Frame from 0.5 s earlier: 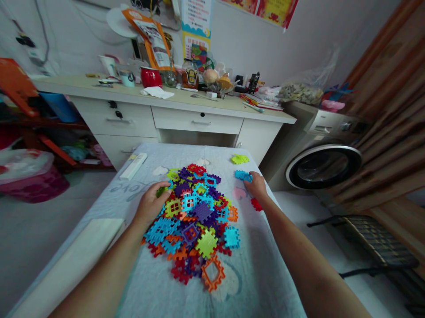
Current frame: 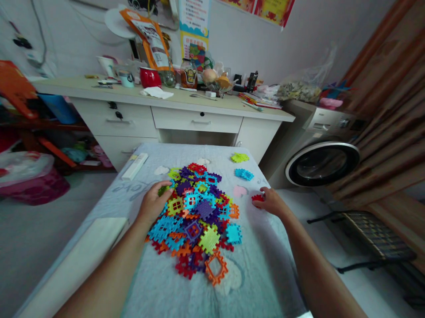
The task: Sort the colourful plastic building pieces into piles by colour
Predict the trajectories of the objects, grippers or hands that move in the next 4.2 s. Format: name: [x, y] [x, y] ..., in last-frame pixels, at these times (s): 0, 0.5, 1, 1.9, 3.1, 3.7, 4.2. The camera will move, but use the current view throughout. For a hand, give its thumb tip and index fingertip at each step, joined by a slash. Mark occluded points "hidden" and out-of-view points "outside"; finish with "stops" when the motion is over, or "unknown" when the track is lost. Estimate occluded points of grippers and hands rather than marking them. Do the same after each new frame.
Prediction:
orange frame piece: [233, 211] [233, 211] [233, 211] [233, 211] [269, 214] [267, 227] [267, 227]
right hand: [255, 200]/[260, 191] [253, 199]/[256, 192] [225, 206]/[224, 202] [264, 197]/[262, 193] [265, 209]/[263, 209] [253, 215]/[251, 212] [246, 220]/[245, 210]

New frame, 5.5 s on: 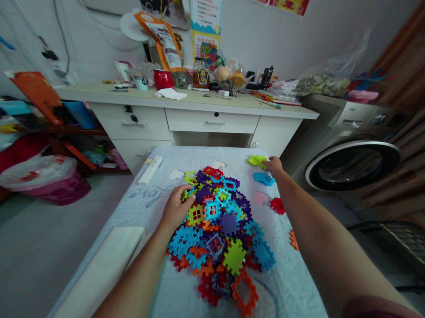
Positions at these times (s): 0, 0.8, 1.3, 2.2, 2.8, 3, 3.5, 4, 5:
light blue frame piece: [230, 184] [232, 184] [264, 172] [271, 179] stops
small purple piece: hidden hidden [233, 183] [233, 183] [237, 175] [232, 165] [225, 160] stops
red window piece: hidden hidden hidden hidden [211, 173] [211, 173] [211, 173] [209, 171] [194, 194]
left hand: [193, 195]/[193, 188] [189, 189]/[189, 187] [190, 191]/[191, 188] [190, 192]/[190, 188] [189, 192]/[189, 188] [189, 192]/[189, 188] [189, 192]/[189, 188] [185, 189]/[185, 185] [180, 186]/[181, 184]
right hand: [262, 162]/[267, 159] [232, 193]/[228, 184] [262, 177]/[265, 169] [240, 180]/[237, 176] [233, 181]/[236, 173] [230, 169]/[234, 164] [225, 161]/[229, 156] [205, 171]/[205, 169] [210, 181]/[204, 178]

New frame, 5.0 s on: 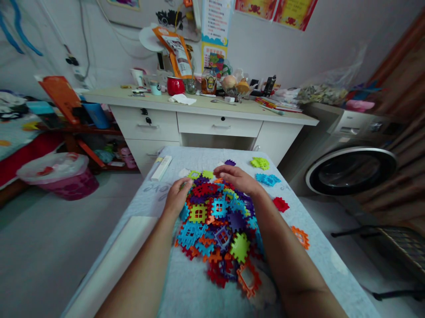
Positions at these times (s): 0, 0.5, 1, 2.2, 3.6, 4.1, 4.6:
red triangle piece: hidden [229, 183] [246, 180] [288, 204] stops
purple frame piece: hidden hidden [248, 197] [248, 197] [237, 161] stops
right hand: [220, 177]/[214, 175] [236, 189]/[234, 185] [254, 182]/[253, 183] [261, 199]/[258, 195] [238, 165]/[243, 164] [244, 173]/[245, 172] [254, 210]/[252, 204]

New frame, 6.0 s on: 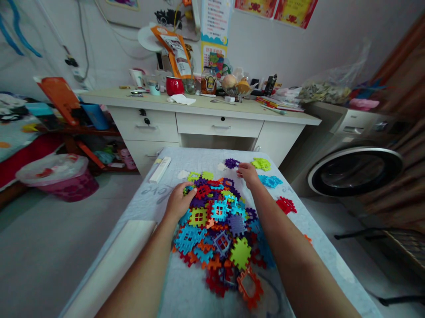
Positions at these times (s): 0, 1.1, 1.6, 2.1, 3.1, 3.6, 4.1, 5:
dark purple building piece: [228, 183] [229, 183] [230, 168] [226, 162] [229, 163] [229, 163] hidden hidden
purple square piece: hidden hidden hidden hidden [238, 194] [242, 192] [242, 163] [234, 164]
right hand: [237, 170]/[238, 166] [231, 186]/[234, 183] [229, 167]/[234, 168] [228, 165]/[232, 162] [243, 199]/[236, 196] [246, 192]/[243, 189] [243, 167]/[246, 166] [244, 177]/[245, 174]

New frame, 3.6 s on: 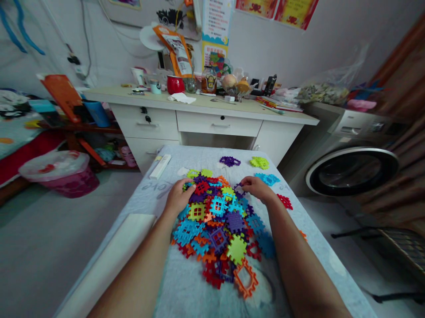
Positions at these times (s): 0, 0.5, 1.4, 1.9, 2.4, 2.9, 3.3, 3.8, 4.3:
purple square piece: [239, 189] [240, 161] [232, 162] [232, 162] [232, 162] [232, 162] [232, 162] hidden hidden
purple window piece: hidden hidden hidden [237, 194] [238, 190] [238, 187] [237, 182] [240, 158] [233, 160]
right hand: [243, 189]/[241, 186] [241, 165]/[244, 164] [242, 174]/[243, 172] [238, 197]/[237, 198] [242, 191]/[242, 191] [242, 184]/[241, 185] [242, 179]/[241, 178] [244, 161]/[244, 159] [240, 165]/[237, 163]

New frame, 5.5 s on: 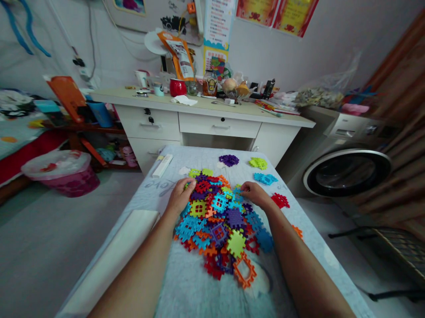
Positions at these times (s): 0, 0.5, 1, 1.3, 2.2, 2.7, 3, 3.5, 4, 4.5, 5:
light blue square piece: [238, 190] [267, 182] [268, 180] [262, 181] hidden hidden hidden hidden [260, 179] stops
lime green frame piece: [239, 189] [239, 189] [239, 189] [239, 189] [239, 189] [246, 185] [256, 166] [255, 162] stops
right hand: [243, 194]/[242, 192] [267, 183]/[266, 181] [270, 183]/[268, 177] [262, 185]/[259, 182] [246, 186]/[246, 183] [244, 190]/[246, 183] [254, 172]/[257, 166] [257, 163]/[259, 163] [261, 174]/[262, 168] [257, 184]/[259, 176] [247, 203]/[247, 198]

